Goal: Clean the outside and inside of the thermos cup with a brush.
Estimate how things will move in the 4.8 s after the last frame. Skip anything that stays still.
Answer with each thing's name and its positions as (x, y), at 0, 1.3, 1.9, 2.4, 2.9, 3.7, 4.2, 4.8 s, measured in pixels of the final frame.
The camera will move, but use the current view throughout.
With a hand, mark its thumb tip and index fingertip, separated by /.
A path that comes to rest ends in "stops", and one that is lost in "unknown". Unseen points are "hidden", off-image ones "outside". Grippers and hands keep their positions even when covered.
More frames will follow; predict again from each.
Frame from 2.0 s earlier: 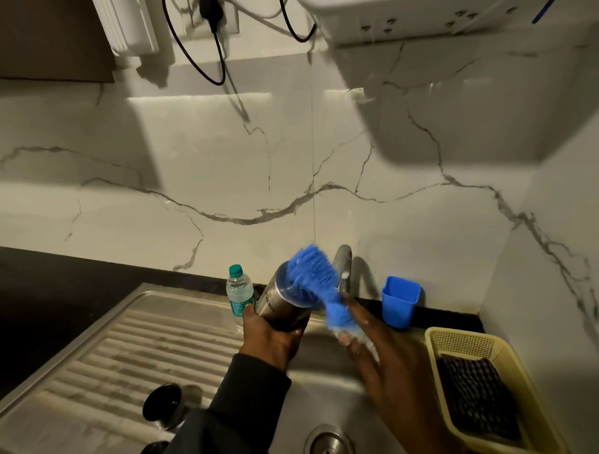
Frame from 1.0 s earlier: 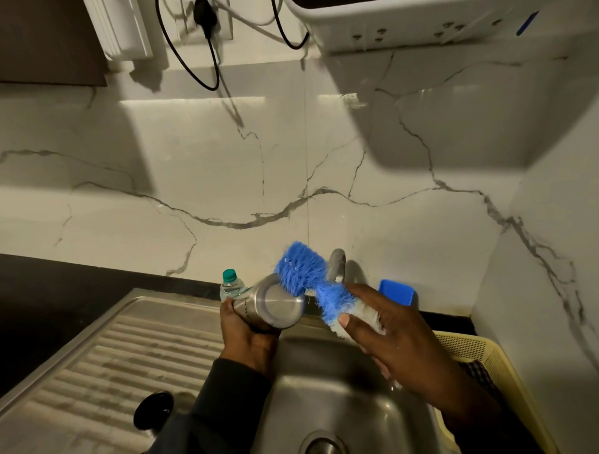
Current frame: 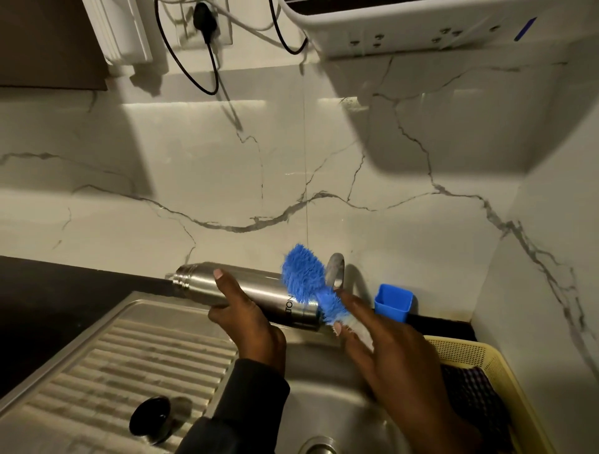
stainless steel thermos: (251, 294) (262, 301) (280, 291) (290, 292) (276, 279) (233, 250) (218, 265) (215, 262)
blue and white bottle brush: (352, 330) (365, 349) (397, 244) (380, 227) (377, 261) (343, 300) (318, 317) (312, 315)
left hand: (221, 272)/(230, 287) (241, 276)/(236, 278) (306, 315)/(277, 266) (307, 315)/(289, 259) (296, 303)/(295, 247) (253, 236)/(255, 243) (236, 255)/(240, 258) (238, 253)/(235, 257)
right hand: (337, 327)/(334, 289) (349, 338)/(349, 305) (383, 248)/(355, 216) (360, 221)/(346, 221) (385, 290)/(367, 235) (332, 332)/(345, 276) (344, 291)/(346, 314) (327, 316)/(332, 342)

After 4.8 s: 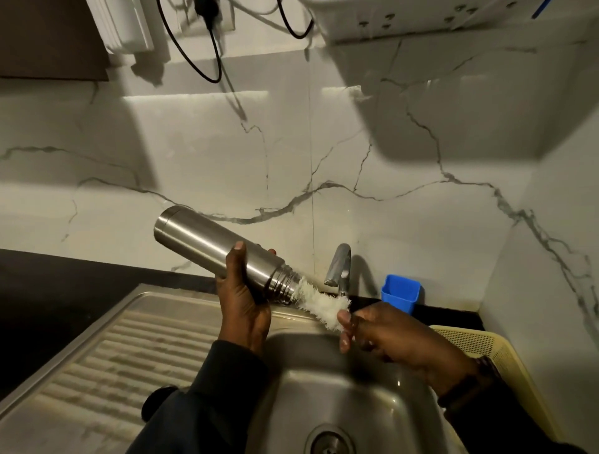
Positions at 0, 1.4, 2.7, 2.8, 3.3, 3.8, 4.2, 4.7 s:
stainless steel thermos: (223, 253) (260, 245) (261, 253) (244, 245) (263, 247) (275, 259) (258, 251) (267, 255)
blue and white bottle brush: (321, 305) (345, 301) (328, 316) (319, 308) (330, 318) (327, 325) (325, 332) (323, 325)
left hand: (245, 243)/(242, 248) (286, 241)/(281, 245) (274, 238)/(279, 244) (263, 237)/(272, 239) (279, 246)/(288, 237) (280, 239)/(282, 245) (260, 235)/(281, 231) (288, 236)/(284, 248)
right hand: (336, 306)/(341, 331) (358, 310)/(359, 323) (342, 315)/(350, 343) (346, 319)/(353, 357) (336, 318)/(335, 338) (339, 313)/(334, 333) (328, 320)/(325, 355) (316, 325)/(310, 321)

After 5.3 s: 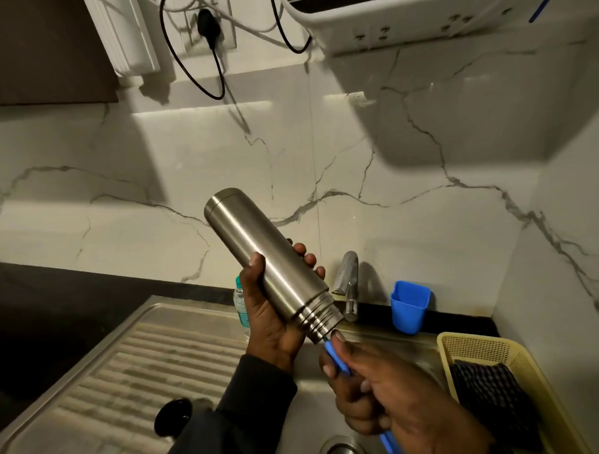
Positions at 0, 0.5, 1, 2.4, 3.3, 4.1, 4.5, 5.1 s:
stainless steel thermos: (271, 261) (277, 267) (258, 258) (218, 255) (218, 255) (178, 244) (248, 307) (293, 356)
blue and white bottle brush: (335, 356) (350, 318) hidden (318, 309) (323, 315) (368, 307) (391, 307) (456, 258)
left hand: (273, 256)/(301, 245) (271, 252)/(290, 252) (265, 250)/(279, 243) (214, 238)/(234, 235) (215, 241)/(231, 239) (180, 234)/(200, 232) (261, 299)/(267, 296) (292, 330)/(313, 341)
right hand: (327, 333)/(325, 372) (354, 346)/(356, 313) (328, 332)/(321, 358) (383, 319)/(369, 342) (392, 364)/(379, 349) (408, 368)/(407, 384) (452, 351)/(450, 357) (541, 266)/(518, 261)

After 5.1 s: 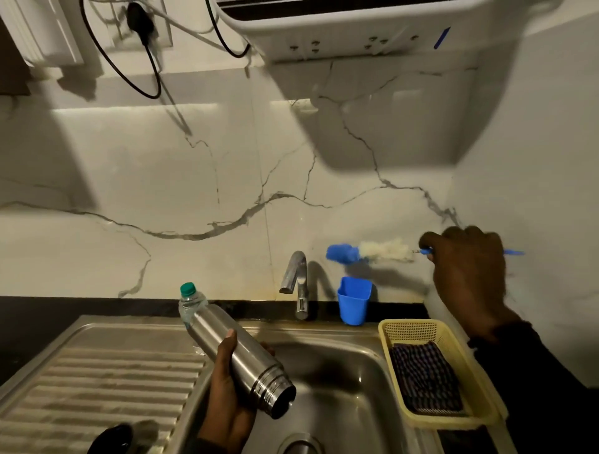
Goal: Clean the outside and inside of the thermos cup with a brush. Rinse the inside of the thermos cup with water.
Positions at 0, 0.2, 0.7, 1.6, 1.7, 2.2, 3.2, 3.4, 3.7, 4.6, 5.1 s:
stainless steel thermos: (241, 359) (248, 357) (247, 365) (256, 379) (258, 380) (263, 381) (267, 357) (266, 354) (267, 357) (285, 354) (290, 334)
blue and white bottle brush: (388, 251) (383, 246) (378, 243) (357, 270) stops
chrome tap handle: (302, 303) (302, 303) (302, 303) (302, 303) (302, 303) (302, 303) (299, 304) (298, 304) (295, 303) (295, 284) (295, 284)
left hand: (239, 332)/(262, 341) (243, 330)/(263, 340) (237, 336)/(258, 346) (250, 351)/(270, 366) (252, 351)/(271, 367) (263, 353)/(282, 369) (288, 374)/(265, 346) (287, 370)/(263, 343) (287, 376)/(265, 349) (295, 395)/(285, 359) (287, 309)/(288, 305)
right hand: (450, 253)/(434, 250) (439, 235)/(426, 236) (404, 212)/(397, 216) (361, 223)/(340, 227) (361, 222)/(341, 224) (383, 234)/(380, 229) (302, 309)/(298, 308) (304, 310)/(298, 307) (301, 310)/(296, 305) (268, 375)/(284, 325) (274, 343)/(290, 303)

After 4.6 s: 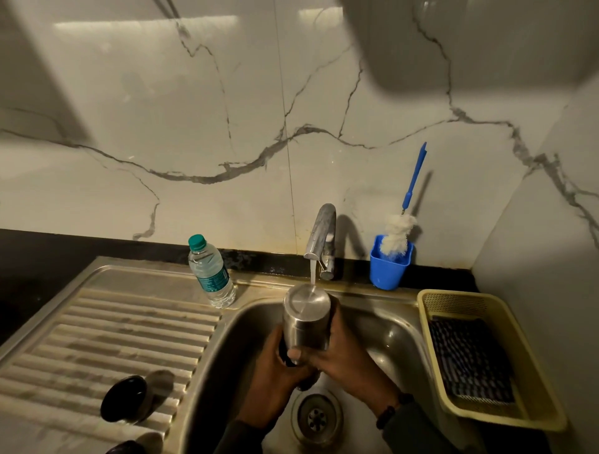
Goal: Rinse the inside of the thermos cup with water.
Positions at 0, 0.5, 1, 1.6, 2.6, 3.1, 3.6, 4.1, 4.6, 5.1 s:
stainless steel thermos: (307, 328) (314, 305) (324, 315) (327, 328) (316, 312) (312, 314) (310, 310) (301, 294) (291, 291) (293, 302)
left hand: (316, 370)/(307, 330) (312, 277)/(313, 270) (342, 289)/(328, 268) (332, 285)/(327, 269) (334, 273)/(304, 266) (323, 276)/(304, 267) (316, 278)/(305, 268) (306, 279)/(298, 277) (292, 282)/(300, 286) (278, 290)/(309, 294)
right hand: (287, 355)/(307, 295) (295, 314)/(315, 268) (318, 306)/(316, 284) (302, 317)/(315, 267) (314, 303)/(323, 287) (299, 312)/(308, 281) (292, 320)/(302, 280) (300, 331)/(317, 291) (307, 325)/(322, 284) (311, 316)/(328, 287)

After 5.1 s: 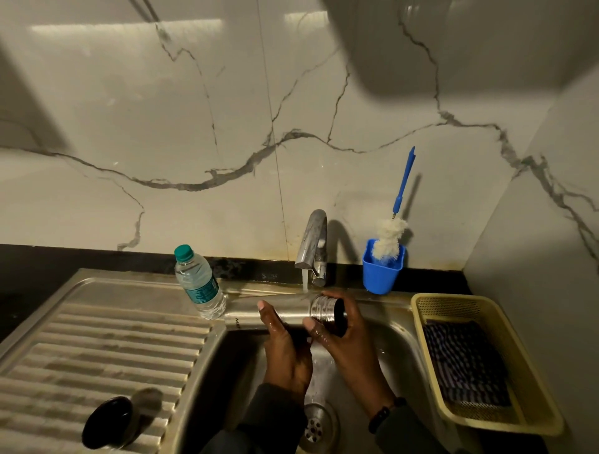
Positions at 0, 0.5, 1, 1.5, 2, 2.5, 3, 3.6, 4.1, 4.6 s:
stainless steel thermos: (285, 313) (308, 320) (299, 331) (292, 343) (307, 326) (302, 319) (305, 321) (304, 323) (321, 339) (360, 328)
left hand: (269, 300)/(302, 302) (327, 354)/(306, 305) (328, 350)/(295, 319) (313, 363)/(298, 315) (325, 336)/(307, 308) (322, 333)/(300, 298) (322, 336)/(302, 300) (322, 340)/(303, 302) (339, 358)/(317, 306) (340, 412)/(313, 300)
right hand: (304, 327)/(321, 296) (308, 296)/(316, 281) (291, 292)/(299, 284) (278, 314)/(288, 304) (284, 301)/(296, 282) (330, 268)/(323, 267) (314, 275)/(306, 263) (322, 305)/(311, 275) (297, 361)/(314, 304) (320, 328)/(355, 281)

